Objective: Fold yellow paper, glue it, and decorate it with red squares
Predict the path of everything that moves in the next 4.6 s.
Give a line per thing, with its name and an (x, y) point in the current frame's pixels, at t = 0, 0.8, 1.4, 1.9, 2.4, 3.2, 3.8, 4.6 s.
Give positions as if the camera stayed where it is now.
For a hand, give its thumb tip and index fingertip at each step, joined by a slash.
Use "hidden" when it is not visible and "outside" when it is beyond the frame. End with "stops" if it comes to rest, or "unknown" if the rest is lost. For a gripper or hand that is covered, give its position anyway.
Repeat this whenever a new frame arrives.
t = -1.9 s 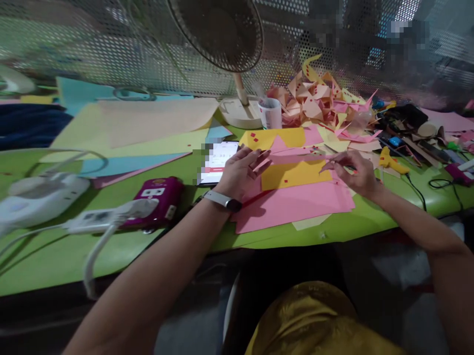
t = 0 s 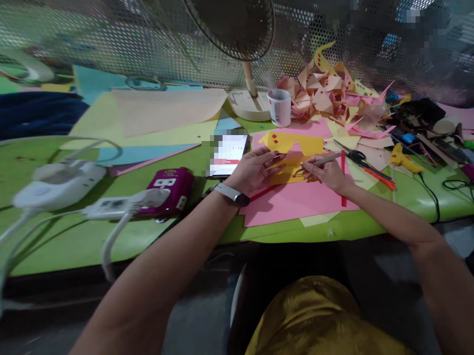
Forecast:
yellow folded paper with red diamonds: (293, 143) (293, 143) (293, 143) (293, 143) (293, 143) (307, 152) (306, 148) (310, 148)
metal tweezers: (323, 162) (324, 162) (319, 172) (319, 168) (323, 166) (334, 183) (338, 173) (336, 173)
left hand: (277, 154)/(270, 151) (277, 154)/(271, 151) (277, 153)/(272, 151) (276, 154)/(272, 152) (277, 154)/(274, 152) (298, 164)/(296, 163) (306, 165)/(296, 172) (307, 167)/(304, 167)
right hand: (301, 164)/(303, 167) (302, 165)/(305, 167) (299, 178)/(298, 177) (299, 174)/(299, 175) (302, 169)/(302, 172) (308, 177)/(303, 176) (314, 167)/(307, 166) (313, 166)/(307, 167)

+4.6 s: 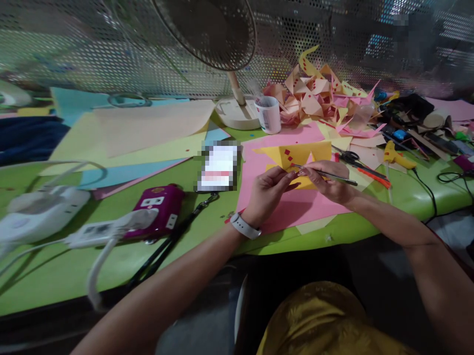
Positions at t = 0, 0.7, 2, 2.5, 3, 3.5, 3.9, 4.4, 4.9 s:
yellow folded paper with red diamonds: (296, 156) (300, 156) (299, 156) (300, 156) (299, 157) (293, 157) (291, 160) (292, 161) (287, 159)
metal tweezers: (330, 176) (332, 176) (334, 161) (333, 163) (332, 166) (333, 159) stops
left hand: (299, 173)/(297, 172) (298, 173)/(294, 173) (297, 173)/(289, 175) (296, 172)/(288, 174) (291, 167)/(285, 173) (287, 163)/(282, 169) (286, 163)/(283, 167) (286, 163)/(283, 165) (282, 160)/(278, 162)
right hand: (305, 172)/(299, 173) (305, 172)/(301, 173) (310, 158)/(309, 160) (308, 161)/(307, 164) (310, 165)/(307, 167) (313, 148)/(311, 146) (311, 154)/(310, 153) stops

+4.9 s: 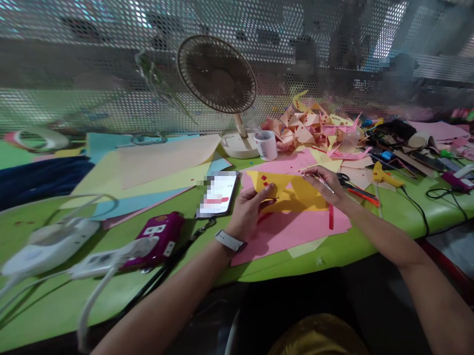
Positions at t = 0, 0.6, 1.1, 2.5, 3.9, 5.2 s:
yellow folded paper with red diamonds: (280, 184) (280, 180) (273, 181) (247, 180) (289, 176) (257, 161)
metal tweezers: (321, 182) (323, 185) (318, 192) (330, 159) (325, 130) (469, 151)
left hand: (274, 186)/(272, 187) (271, 186)/(276, 182) (292, 202)/(291, 185) (270, 174)/(264, 183) (315, 160)/(315, 174) (290, 154)/(291, 167)
right hand: (303, 177)/(302, 176) (302, 178)/(301, 176) (297, 180)/(296, 179) (318, 154)/(318, 152) (308, 116)/(305, 119) (448, 134)/(431, 143)

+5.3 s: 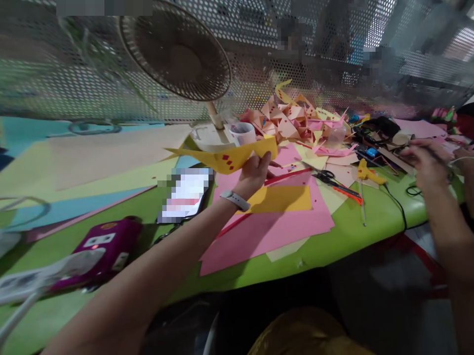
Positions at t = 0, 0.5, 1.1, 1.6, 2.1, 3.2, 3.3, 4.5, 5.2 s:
yellow folded paper with red diamonds: (233, 157) (225, 155) (201, 167) (210, 177) (217, 178) (216, 177) (216, 178) (224, 181) (224, 180)
metal tweezers: (433, 155) (294, 163) (319, 166) (306, 172) stops
yellow hot glue gun: (368, 174) (368, 174) (368, 174) (368, 174) hidden (377, 157) (382, 145) (270, 186) (269, 186)
red paper strip: (289, 175) (276, 169) (307, 159) (293, 184) (300, 178) stops
left hand: (272, 150)/(273, 163) (264, 149)/(266, 158) (244, 166)/(249, 169) (252, 180)/(249, 178) (250, 180)/(246, 179) (251, 179)/(248, 175) (251, 179)/(249, 175) (256, 183)/(259, 186) (255, 183)/(259, 185)
right hand: (413, 138)/(403, 144) (286, 173)/(282, 166) (323, 159)/(316, 157) (311, 173)/(295, 171) (332, 157)/(324, 151) (382, 167)/(384, 153) (380, 162)/(384, 150) (266, 200)/(268, 193) (265, 200)/(270, 195)

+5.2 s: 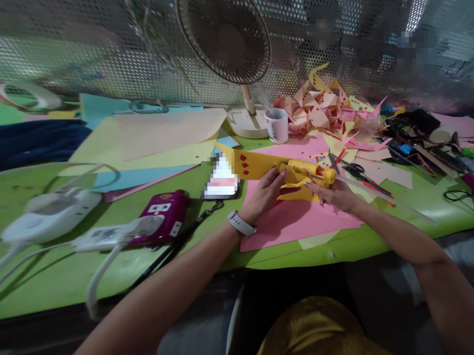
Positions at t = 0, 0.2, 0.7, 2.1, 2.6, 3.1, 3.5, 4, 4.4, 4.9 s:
metal tweezers: (335, 164) (335, 164) (335, 164) (335, 164) (335, 164) (335, 164) (335, 164) (342, 158) (343, 152) (338, 144)
yellow hot glue gun: (315, 174) (315, 174) (315, 173) (408, 142) (405, 173) stops
red paper strip: (339, 158) (339, 158) (339, 158) (339, 158) (339, 158) (339, 158) (339, 158) (339, 158) (337, 164) (330, 174)
left hand: (291, 170)/(292, 173) (291, 170)/(293, 172) (291, 170)/(293, 172) (289, 169)/(287, 175) (289, 167)/(283, 175) (288, 167)/(283, 175) (285, 166)/(283, 171) stops
right hand: (301, 188)/(302, 184) (301, 187)/(300, 183) (301, 188)/(301, 184) (358, 154)/(354, 152) (396, 182)/(397, 168) (403, 176)/(400, 168) (336, 176)/(339, 176) (345, 156)/(344, 155) (352, 136)/(353, 142) (332, 138)/(334, 148)

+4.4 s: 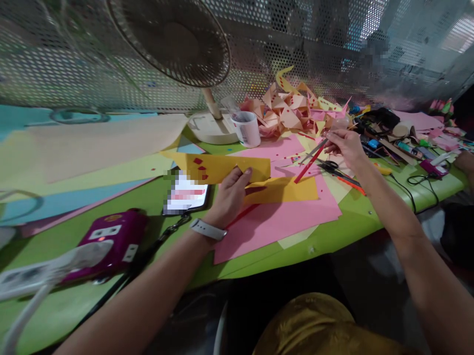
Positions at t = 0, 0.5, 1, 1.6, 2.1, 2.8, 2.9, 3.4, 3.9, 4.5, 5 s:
yellow folded paper with red diamonds: (228, 169) (229, 170) (231, 172) (232, 172) (233, 172) (239, 173) stops
metal tweezers: (315, 150) (311, 143) (310, 147) (307, 150) (305, 151) (291, 153) (291, 152) (290, 154) stops
red paper strip: (310, 163) (306, 173) (306, 173) (306, 173) (306, 173) hidden hidden hidden hidden hidden hidden
left hand: (256, 168)/(255, 173) (258, 169)/(257, 174) (258, 170)/(258, 175) (259, 172)/(258, 176) (259, 172)/(257, 177) (263, 174)/(267, 173) (265, 175)/(268, 173) (265, 175)/(269, 173) (264, 174)/(267, 174) (260, 172)/(261, 184) (263, 176)/(264, 187)
right hand: (321, 134)/(324, 140) (304, 138)/(307, 147) (307, 139)/(309, 150) (307, 142)/(307, 151) (305, 141)/(306, 150) (286, 141)/(286, 152) (286, 142)/(287, 153) (285, 142)/(286, 153) (284, 145)/(285, 155) (284, 148)/(286, 155) (279, 153)/(278, 155)

